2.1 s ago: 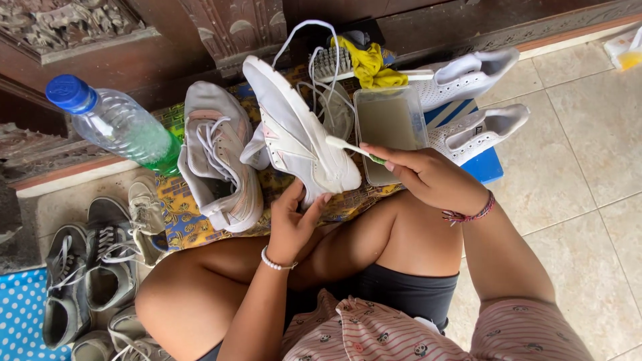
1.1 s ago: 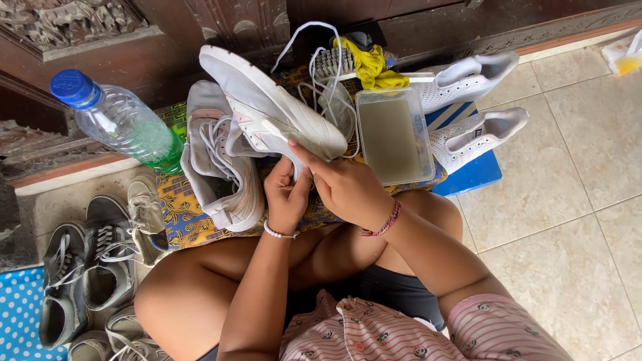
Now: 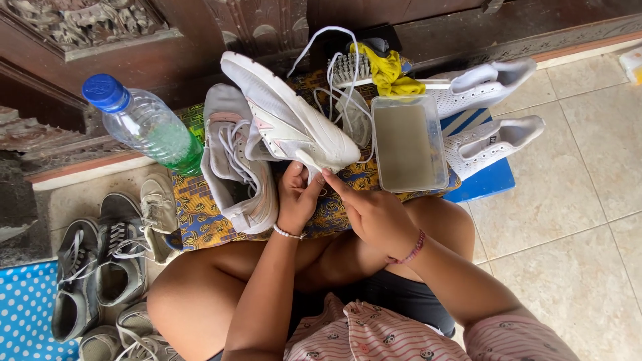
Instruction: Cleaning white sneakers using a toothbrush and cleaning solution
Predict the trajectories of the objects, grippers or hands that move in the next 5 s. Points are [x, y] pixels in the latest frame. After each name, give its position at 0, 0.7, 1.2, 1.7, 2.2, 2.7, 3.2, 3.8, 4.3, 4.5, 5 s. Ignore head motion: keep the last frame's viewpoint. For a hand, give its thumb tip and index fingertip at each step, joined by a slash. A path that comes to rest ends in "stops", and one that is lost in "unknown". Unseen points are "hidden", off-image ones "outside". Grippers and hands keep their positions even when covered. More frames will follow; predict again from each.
white and green toothbrush: [321, 169] [327, 141] [344, 163] [350, 136] [350, 145] [331, 172] [330, 180] [321, 191] [320, 181] [326, 190] [323, 199]
left hand: [327, 172]/[319, 150] [331, 171]/[324, 153] [335, 170]/[326, 153] [334, 171]/[325, 166] [335, 169]/[326, 169] [334, 169]/[327, 167] [328, 171]/[330, 162] [319, 169]/[325, 173] [324, 182]/[329, 168] [321, 178]/[326, 160] [317, 177]/[323, 162]
right hand: [350, 200]/[325, 171] [350, 172]/[329, 138] [369, 201]/[347, 163] [364, 181]/[354, 140] [367, 188]/[351, 150] [355, 214]/[336, 173] [358, 227]/[336, 184] [346, 236]/[325, 196] [342, 223]/[323, 184] [352, 231]/[332, 189] [350, 237]/[329, 199]

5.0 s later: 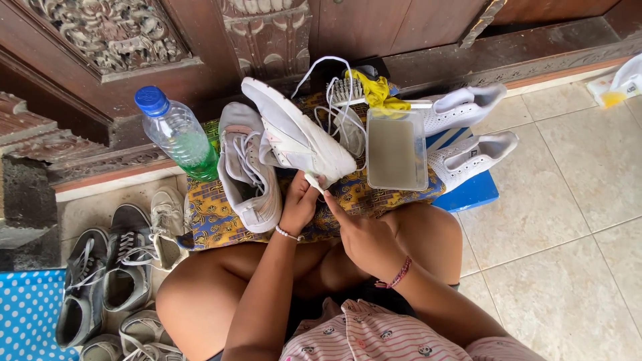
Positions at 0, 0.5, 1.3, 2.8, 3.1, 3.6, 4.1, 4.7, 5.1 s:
white sneaker with peach stripes: [297, 134] [296, 130] [296, 130] [304, 129] [301, 127] [297, 130] [281, 134] [285, 130] [282, 128]
white and green toothbrush: [322, 191] [331, 172] [345, 155] [340, 158] [337, 171] [336, 171] [338, 178] [337, 171] [319, 179]
left hand: [317, 181]/[322, 168] [320, 173]/[325, 162] [323, 172]/[325, 167] [313, 169]/[314, 155] [311, 172]/[306, 150] [320, 184]/[312, 155] [311, 180]/[305, 163] [307, 177]/[299, 158] [303, 176]/[294, 157]
right hand: [346, 225]/[327, 191] [348, 209]/[334, 174] [364, 190]/[346, 156] [360, 191]/[344, 161] [361, 198]/[344, 170] [363, 198]/[340, 173] [364, 205]/[345, 185] [362, 195]/[341, 172] [343, 204]/[323, 181]

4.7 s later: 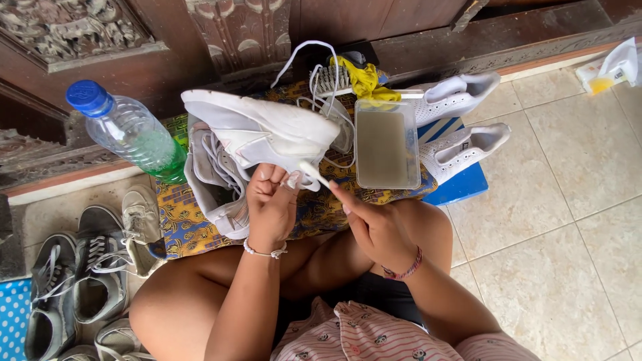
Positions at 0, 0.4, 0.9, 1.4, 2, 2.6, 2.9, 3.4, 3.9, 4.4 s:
white sneaker with peach stripes: [267, 130] [263, 128] [260, 129] [270, 131] [277, 143] [274, 136] [274, 145] [270, 144] [276, 149] [285, 151]
white and green toothbrush: [326, 183] [306, 191] [311, 191] [317, 175] [341, 157] [332, 203] [322, 199] [326, 206] [330, 186] [331, 170]
left hand: [293, 182]/[284, 161] [288, 180]/[278, 159] [281, 173]/[270, 150] [292, 181]/[284, 164] [302, 181]/[290, 168] [275, 156]/[290, 141] [288, 168]/[298, 160] [251, 170]/[283, 158] [249, 172]/[283, 162] [250, 176]/[289, 161]
right hand: [354, 209]/[330, 186] [333, 218]/[311, 195] [333, 213]/[316, 191] [338, 201]/[326, 177] [352, 186]/[349, 157] [336, 224]/[337, 199] [331, 219]/[325, 194] [331, 219]/[328, 200] [340, 185]/[340, 170] [334, 171]/[342, 161]

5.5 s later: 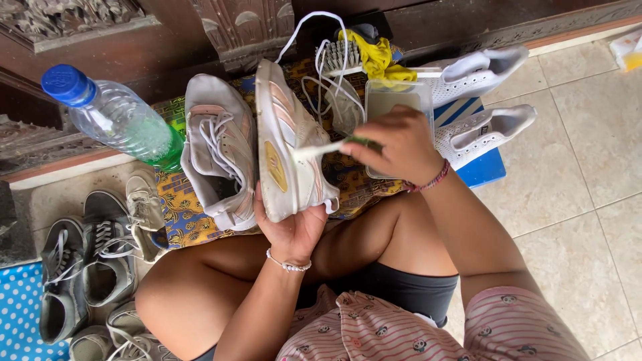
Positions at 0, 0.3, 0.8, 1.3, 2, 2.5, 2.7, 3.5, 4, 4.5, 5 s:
white sneaker with peach stripes: [293, 145] [295, 144] [299, 147] [301, 147] [303, 146] [309, 128] [307, 129] stops
white and green toothbrush: [335, 146] [329, 176] [316, 173] [316, 152] [335, 155] [331, 158] [311, 181] [311, 162] [296, 197] [306, 172] [316, 140]
left hand: [262, 182]/[284, 157] [267, 186]/[293, 162] [270, 191]/[298, 171] [271, 187]/[296, 169] [320, 213]/[263, 183] [315, 173]/[266, 152] [304, 181]/[275, 158] stops
right hand: [342, 150]/[355, 143] [324, 182]/[339, 175] [321, 174]/[336, 169] [323, 154]/[341, 151] [349, 166]/[348, 159] [357, 180]/[332, 152] [344, 191]/[315, 178] [344, 172]/[317, 166] [334, 187]/[297, 192] [343, 164]/[307, 168] [353, 145]/[320, 138]

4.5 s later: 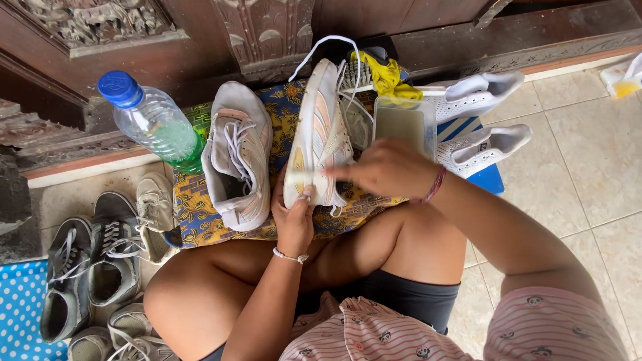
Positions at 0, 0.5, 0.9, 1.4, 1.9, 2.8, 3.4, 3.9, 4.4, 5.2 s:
white sneaker with peach stripes: [320, 138] [320, 139] [319, 138] [320, 137] [317, 137] [320, 139] [315, 137] [318, 138] [335, 150] [323, 150]
white and green toothbrush: [321, 173] [331, 145] [329, 143] [338, 114] [330, 136] [338, 138] [325, 188] [365, 135] [429, 136] [419, 149]
left hand: [313, 187]/[287, 166] [315, 188]/[289, 166] [313, 185]/[289, 166] [313, 184]/[291, 165] [311, 186]/[295, 168] [313, 189]/[292, 167] [303, 190]/[288, 170] [303, 186]/[294, 170] [329, 204]/[299, 179] [312, 179]/[287, 144]
right hand: [355, 168]/[323, 170] [364, 150]/[335, 143] [366, 152]/[334, 138] [368, 130]/[344, 115] [360, 155]/[330, 141] [370, 151]/[342, 140] [362, 199]/[333, 188] [393, 155]/[368, 138] [440, 159]/[428, 134] [440, 165]/[422, 149]

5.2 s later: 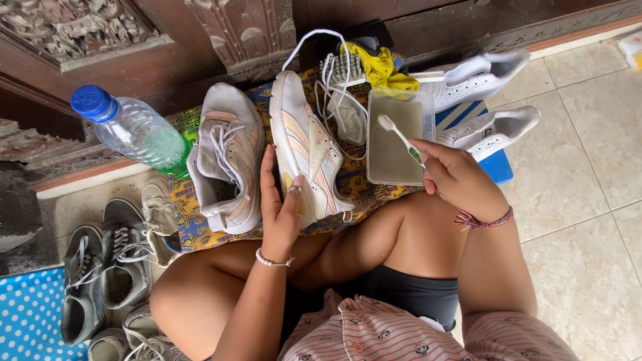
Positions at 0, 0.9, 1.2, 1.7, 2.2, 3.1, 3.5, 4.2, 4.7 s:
white and green toothbrush: [407, 143] [368, 145] [387, 148] [312, 143] [311, 135] [297, 184] [304, 183] [311, 202] [311, 158]
left hand: [296, 180]/[269, 146] [297, 180]/[269, 149] [297, 179]/[270, 150] [301, 180]/[273, 152] [302, 186]/[273, 154] [302, 191]/[274, 156] [304, 188]/[275, 155] [312, 204]/[270, 158] [319, 201]/[273, 158]
right hand: [429, 159]/[411, 142] [385, 148]/[375, 146] [411, 151]/[391, 142] [338, 154]/[316, 143] [335, 140]/[319, 136] [328, 179]/[301, 181] [331, 174]/[308, 177] [337, 194]/[324, 199] [341, 154]/[323, 155]

